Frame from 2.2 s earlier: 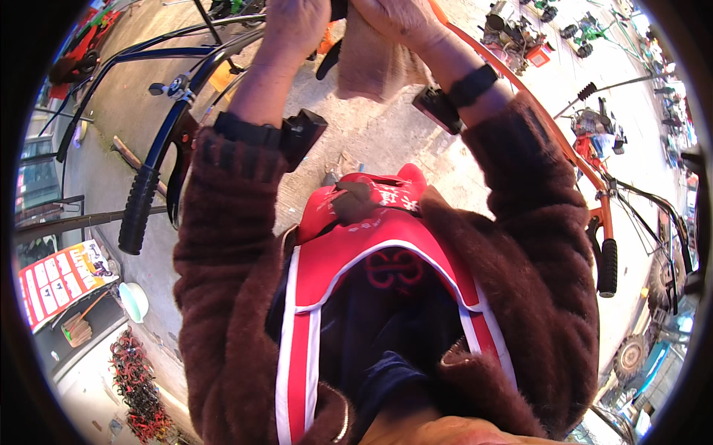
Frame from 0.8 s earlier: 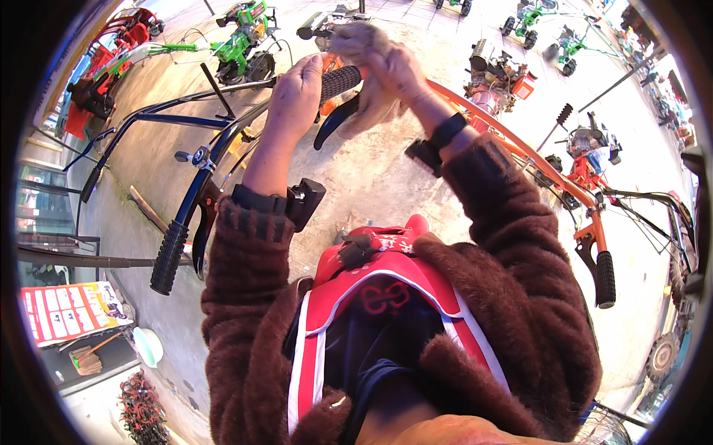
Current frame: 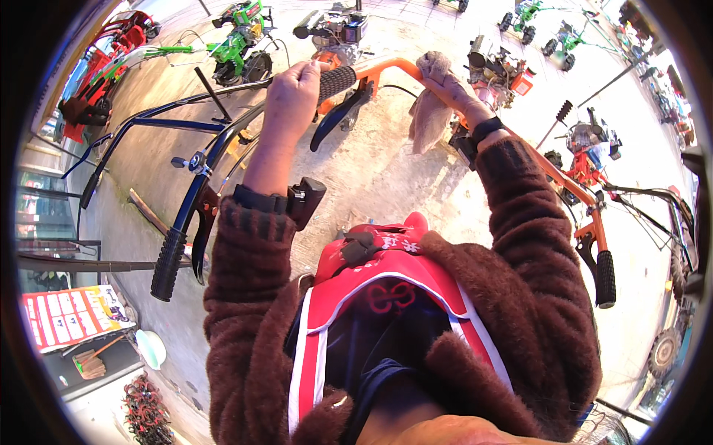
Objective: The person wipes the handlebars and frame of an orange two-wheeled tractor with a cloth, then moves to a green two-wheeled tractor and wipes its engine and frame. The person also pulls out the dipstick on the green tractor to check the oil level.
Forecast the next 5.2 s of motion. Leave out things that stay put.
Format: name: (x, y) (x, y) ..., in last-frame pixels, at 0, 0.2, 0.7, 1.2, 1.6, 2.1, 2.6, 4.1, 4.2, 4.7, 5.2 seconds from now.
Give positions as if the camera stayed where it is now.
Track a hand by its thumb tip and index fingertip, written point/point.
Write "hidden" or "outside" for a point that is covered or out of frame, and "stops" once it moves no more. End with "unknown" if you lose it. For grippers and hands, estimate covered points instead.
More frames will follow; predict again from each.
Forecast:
beige-brown cloth: (431, 102) (446, 106) (503, 143) (438, 110) (472, 122) (529, 174) (490, 145) (563, 275) (616, 282) (598, 241) (578, 255)
left hand: (313, 62)/(324, 71) (314, 64)/(324, 71) (327, 67)/(326, 68) (331, 71)/(330, 67) (323, 75)/(322, 71) (320, 75)/(321, 71) (321, 73)/(321, 68) (311, 66)/(311, 64) (310, 66)/(309, 63) unknown
right hand: (423, 83)/(425, 78) (440, 93)/(452, 91) (499, 128)/(511, 121) (429, 76)/(434, 74) (463, 110)/(472, 98) (539, 167)/(552, 160) (488, 123)/(499, 118) (585, 276)/(587, 270) (615, 294)/(617, 284) (612, 247)/(613, 233) (616, 246)/(617, 238)

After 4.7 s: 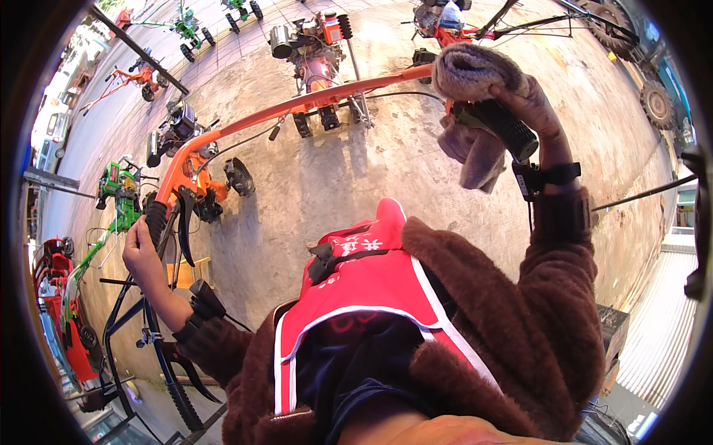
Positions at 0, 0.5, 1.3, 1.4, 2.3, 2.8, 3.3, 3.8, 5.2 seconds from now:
beige-brown cloth: (474, 95) (485, 118) (463, 165) (473, 162) (488, 151) (472, 174) (500, 168) (473, 153) (397, 186)
right hand: (491, 85)/(482, 72) (511, 76)/(506, 68) (503, 114)/(485, 94) (510, 117)/(491, 97) (526, 151)/(517, 122) (491, 177)/(490, 151) (491, 152)/(497, 135) (475, 145)/(481, 122) (412, 223)/(390, 180)

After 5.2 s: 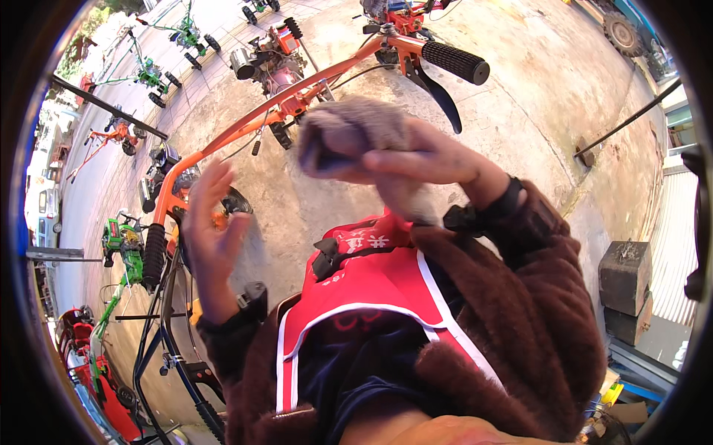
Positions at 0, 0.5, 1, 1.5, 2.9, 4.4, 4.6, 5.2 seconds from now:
beige-brown cloth: (362, 139) (309, 152) (411, 93) (415, 126) (409, 77) (263, 136) (243, 136) (251, 140)
left hand: (223, 214)/(200, 175) (276, 130)/(277, 110) (382, 88)/(401, 70) (443, 99)/(427, 85) (433, 29)/(429, 37) (252, 114)/(237, 111) (237, 120)/(220, 118) (238, 115)/(220, 115)
right hand: (385, 166)/(357, 137) (388, 189)/(367, 166) (454, 52)/(434, 44) (454, 64)/(441, 62) (456, 42)/(446, 30) (458, 58)/(448, 44) (463, 49)/(451, 37) (475, 41)/(466, 25)

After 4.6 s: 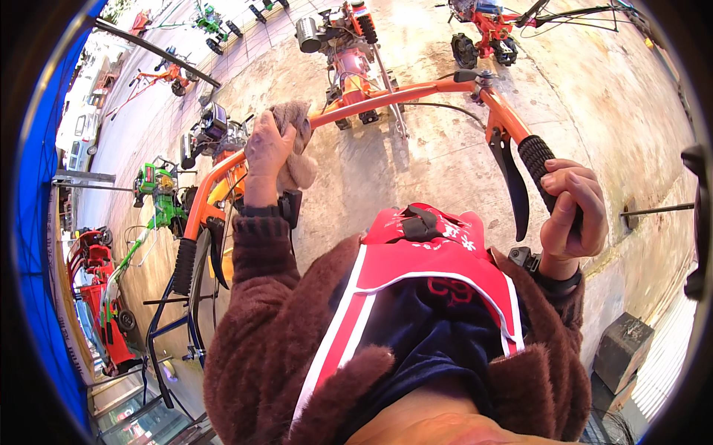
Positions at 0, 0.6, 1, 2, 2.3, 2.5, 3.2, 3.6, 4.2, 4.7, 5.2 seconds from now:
beige-brown cloth: (294, 142) (303, 146) (309, 149) (264, 177) (222, 246) (220, 240) (239, 245) (256, 261) (271, 267) (305, 268) (319, 239)
left hand: (289, 124)/(270, 117) (292, 118)/(272, 109) (298, 117)/(282, 109) (227, 169)/(208, 170) (189, 227)/(175, 228) (185, 228)/(168, 226) (209, 236)/(187, 236) (229, 254)/(205, 254) (253, 261)/(219, 260) (292, 269)/(248, 265) (307, 235)/(271, 220)
right hand: (572, 187)/(568, 173) (588, 175)/(590, 154) (597, 171)/(594, 149) (587, 214)/(570, 170) (542, 198)/(589, 139) (537, 178)/(555, 162) (548, 182)/(567, 173) (562, 202)/(575, 197) (593, 171)/(600, 162) (618, 139)/(620, 127) (613, 149)/(619, 133)

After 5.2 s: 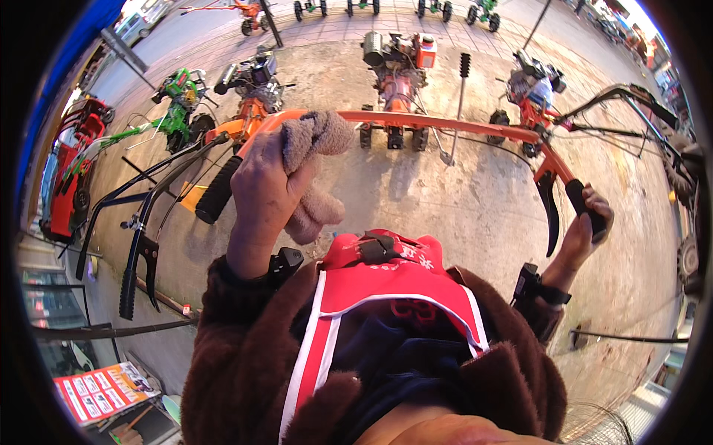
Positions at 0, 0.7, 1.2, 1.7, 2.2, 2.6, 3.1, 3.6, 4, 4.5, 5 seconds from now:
beige-brown cloth: (314, 165) (486, 103) (489, 153) (530, 136) (485, 150) (476, 142) (359, 133) (372, 132) (445, 149) (391, 135) (390, 137)
left hand: (308, 156)/(289, 128) (500, 55)/(479, 22) (505, 128)/(514, 127) (539, 125)/(552, 115) (509, 135)/(512, 120) (486, 144)/(493, 125) (362, 131)/(363, 105) (380, 127)/(382, 102) (466, 140)/(468, 123) (391, 130)/(395, 104) (404, 129)/(407, 108)
right hand: (585, 214)/(596, 204) (582, 218)/(592, 207) (584, 228)/(594, 220) (580, 227)/(589, 221) (606, 258)/(597, 217) (616, 238)/(590, 227) (608, 223)/(589, 213) (574, 188)/(563, 172) (557, 209)/(544, 193) (553, 219)/(548, 200) (575, 197)/(579, 179)

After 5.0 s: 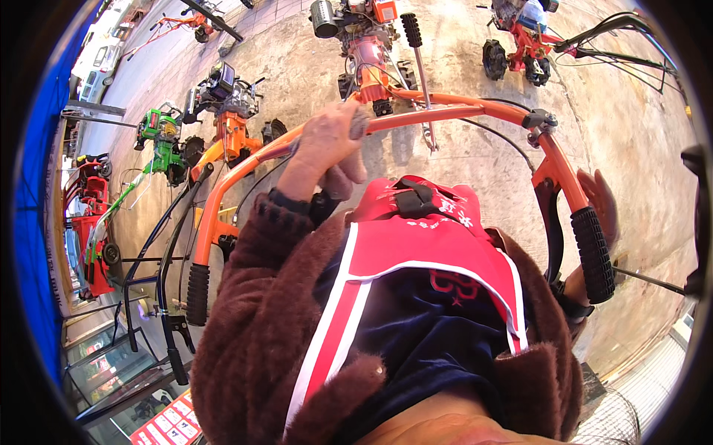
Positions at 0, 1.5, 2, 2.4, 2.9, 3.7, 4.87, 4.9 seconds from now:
beige-brown cloth: (348, 150) (419, 72) (429, 90) (385, 91) (418, 104) (347, 165) (338, 153) (340, 152)
left hand: (361, 134)/(357, 106) (421, 73)/(422, 48) (427, 103)/(424, 78) (403, 98)/(398, 79) (428, 108)/(426, 92) (348, 158)/(334, 141) (365, 143)/(360, 114) (361, 142)/(352, 114)
right hand: (590, 207)/(598, 173) (553, 242)/(560, 227) (532, 212)/(538, 195) (504, 206)/(504, 193) (465, 151)/(456, 139) (425, 113)/(425, 104) (402, 94)/(422, 110) (403, 93)/(423, 109)

